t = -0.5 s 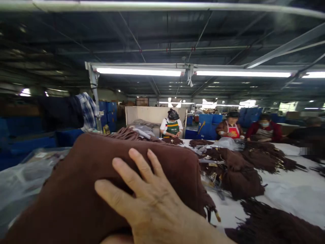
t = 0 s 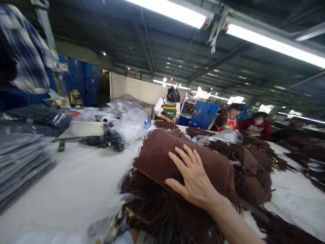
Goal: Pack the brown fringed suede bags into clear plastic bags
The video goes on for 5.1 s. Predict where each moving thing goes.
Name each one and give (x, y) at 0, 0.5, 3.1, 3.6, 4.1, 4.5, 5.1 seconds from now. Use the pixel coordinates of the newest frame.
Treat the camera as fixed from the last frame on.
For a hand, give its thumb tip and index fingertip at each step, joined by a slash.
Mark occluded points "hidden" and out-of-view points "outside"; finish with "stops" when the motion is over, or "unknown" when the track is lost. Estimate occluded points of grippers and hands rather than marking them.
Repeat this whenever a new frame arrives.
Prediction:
stack of brown fringed suede bags: (180, 180) (173, 188) stops
right hand: (168, 184)/(169, 158) (170, 189)/(168, 174) unknown

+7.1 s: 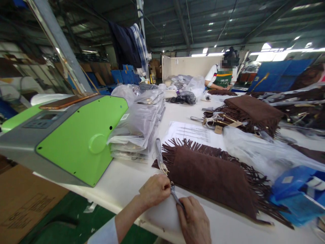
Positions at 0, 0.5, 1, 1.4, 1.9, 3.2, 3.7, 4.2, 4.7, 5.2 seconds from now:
left hand: (166, 188)/(168, 193) (167, 187)/(169, 190) (166, 189)/(169, 193) (176, 182)/(172, 188) (177, 185)/(173, 188) (171, 191)/(171, 190) (171, 192)/(170, 191) (170, 192)/(170, 195) (169, 190)/(168, 191) (167, 190)/(166, 191)
right hand: (179, 205)/(178, 206) (174, 198)/(174, 190) (169, 190)/(172, 194) (171, 191)/(173, 195) (176, 193)/(173, 196) (175, 184)/(175, 191) (174, 185)/(175, 191) (175, 185)/(175, 191) (171, 203)/(174, 199) (167, 199)/(172, 201)

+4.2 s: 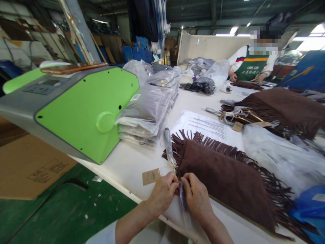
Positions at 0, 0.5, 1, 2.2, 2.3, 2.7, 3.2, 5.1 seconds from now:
brown fringed suede bag: (225, 178) (224, 178) (223, 178) (226, 179) (228, 179) (232, 181) (228, 177) (215, 173)
left hand: (178, 185)/(177, 187) (177, 183)/(176, 183) (174, 182)/(174, 183) (179, 182)/(171, 185) (180, 181)/(171, 184) (180, 182)/(174, 183) (181, 183)/(176, 184) (185, 182)/(173, 190)
right hand: (184, 178)/(183, 184) (177, 195)/(181, 192) (175, 191)/(179, 194) (182, 196)/(178, 189) (200, 186)/(201, 173) (205, 185)/(204, 174) (183, 182)/(179, 185) outside/(320, 243)

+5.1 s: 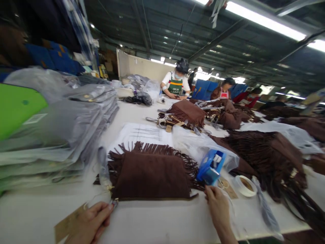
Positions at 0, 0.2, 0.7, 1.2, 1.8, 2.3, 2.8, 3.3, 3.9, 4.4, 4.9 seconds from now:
brown fringed suede bag: (151, 174) (157, 175) (155, 173) (157, 175) (157, 175) (158, 175) (160, 174) (161, 175) (160, 176) (162, 177) (156, 174)
piece of clear tape: hidden (182, 185) (114, 203) (115, 205) (118, 205) (118, 206) (118, 203) (120, 201) hidden hidden hidden
left hand: (119, 199)/(111, 216) (120, 201)/(113, 213) (116, 209)/(118, 213) (118, 212)/(119, 200) (116, 203)/(114, 208) (114, 207)/(112, 211) (115, 205)/(114, 210) (117, 203)/(117, 207) (110, 205)/(115, 204) (110, 206)/(113, 192) (134, 200)/(145, 185)
right hand: (208, 184)/(208, 189) (181, 192)/(182, 199) (115, 204)/(122, 212) (120, 204)/(123, 209) (123, 208)/(121, 209) (126, 208)/(123, 208) (123, 205)/(123, 202) (123, 202)/(124, 199) (125, 205)/(124, 207) (142, 208)/(140, 206) (186, 204)/(182, 195)

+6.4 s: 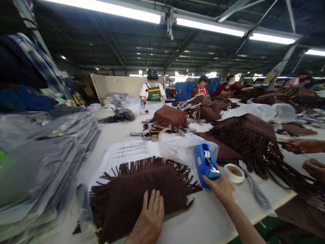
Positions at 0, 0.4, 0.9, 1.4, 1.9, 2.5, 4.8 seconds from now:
brown fringed suede bag: (145, 198) (145, 195) (147, 191) (147, 199) (146, 204) (143, 207) (141, 200)
left hand: (160, 213)/(161, 198) (150, 212)/(162, 194) (149, 210)/(159, 197) (159, 221)/(164, 210) (149, 219)/(159, 210) (67, 241)/(90, 217) (97, 243)/outside
right hand: (204, 171)/(212, 162) (191, 209)/(189, 204) unknown

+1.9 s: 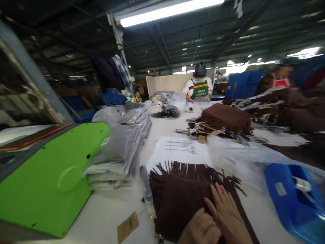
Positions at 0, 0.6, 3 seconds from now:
brown fringed suede bag: (196, 207) (192, 208) (192, 201)
left hand: (204, 227)/(214, 223) (137, 201)/(149, 192) (156, 217)/(150, 224)

